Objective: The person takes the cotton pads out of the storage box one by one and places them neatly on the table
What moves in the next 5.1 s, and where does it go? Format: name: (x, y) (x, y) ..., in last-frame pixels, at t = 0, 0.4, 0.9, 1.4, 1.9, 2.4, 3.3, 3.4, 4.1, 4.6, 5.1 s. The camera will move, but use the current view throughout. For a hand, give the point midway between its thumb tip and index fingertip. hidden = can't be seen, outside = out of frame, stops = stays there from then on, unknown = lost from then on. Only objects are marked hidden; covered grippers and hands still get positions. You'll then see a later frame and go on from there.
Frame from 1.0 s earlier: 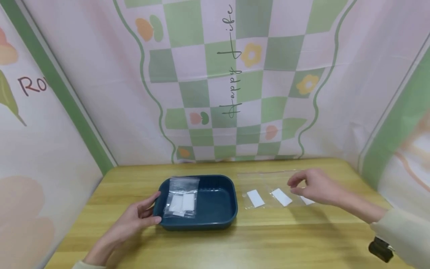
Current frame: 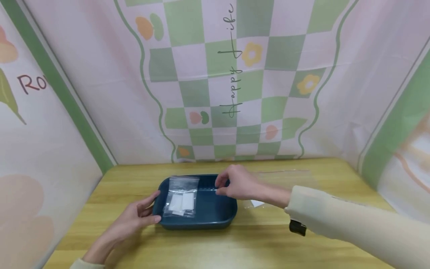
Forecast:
right hand: (225, 191) (214, 194) (205, 197) (201, 198) (199, 202) (197, 202) (198, 201) (198, 203) (201, 197) (193, 198) (191, 196)

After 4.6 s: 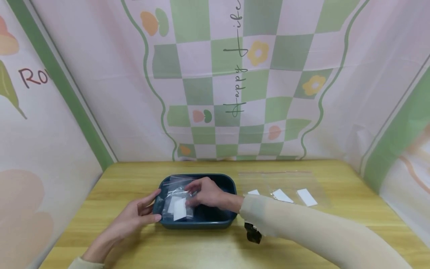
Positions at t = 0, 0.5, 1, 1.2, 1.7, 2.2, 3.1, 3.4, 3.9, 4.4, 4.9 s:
clear zip bag with cotton pad: (179, 198) (180, 198) (179, 197) (179, 196) (198, 183) (244, 200) (265, 238) (269, 241) stops
right hand: (194, 197) (192, 195) (191, 194) (192, 190) (214, 175) (260, 189) (283, 231) stops

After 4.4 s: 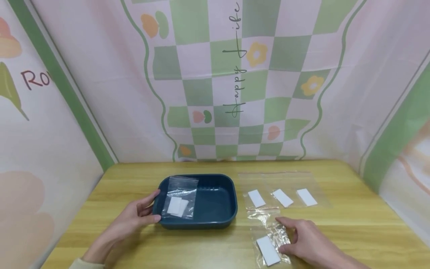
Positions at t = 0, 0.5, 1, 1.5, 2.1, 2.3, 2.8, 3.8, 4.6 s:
right hand: (285, 234) (285, 231) (272, 211) (224, 192) (200, 198) (202, 202) (202, 203) (190, 192) (199, 186)

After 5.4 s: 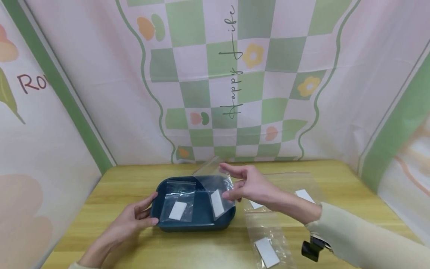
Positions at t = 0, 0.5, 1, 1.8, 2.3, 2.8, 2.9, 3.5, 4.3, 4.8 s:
clear zip bag with cotton pad: (215, 189) (242, 199) (267, 214) (291, 239) (297, 239) (300, 239) (300, 239) (300, 240) (295, 245) (295, 245)
right hand: (231, 180) (255, 191) (283, 203) (312, 230) (318, 233) (315, 234) (315, 234) (318, 233) (322, 235) (297, 206)

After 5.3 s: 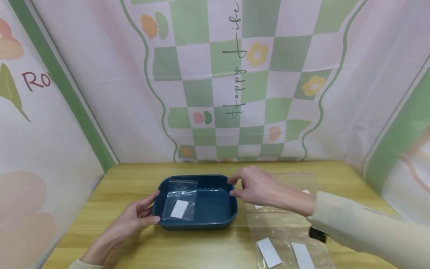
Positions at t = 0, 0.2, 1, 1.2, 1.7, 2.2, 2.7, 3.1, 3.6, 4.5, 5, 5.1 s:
clear zip bag with cotton pad: (181, 200) (181, 200) (181, 200) (180, 200) (182, 199) (179, 199) (177, 200) (178, 200) (185, 198) (202, 192) (222, 197) (229, 199)
right hand: (238, 190) (220, 189) (201, 204) (203, 204) (201, 200) (195, 194) (193, 197) (193, 196) (196, 189) (213, 179) (238, 184) (244, 185)

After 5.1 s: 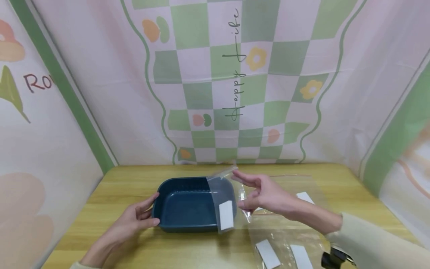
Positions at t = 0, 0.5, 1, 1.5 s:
clear zip bag with cotton pad: (228, 200) (270, 213) (321, 233) (335, 242)
right hand: (244, 187) (287, 199) (340, 218) (353, 231)

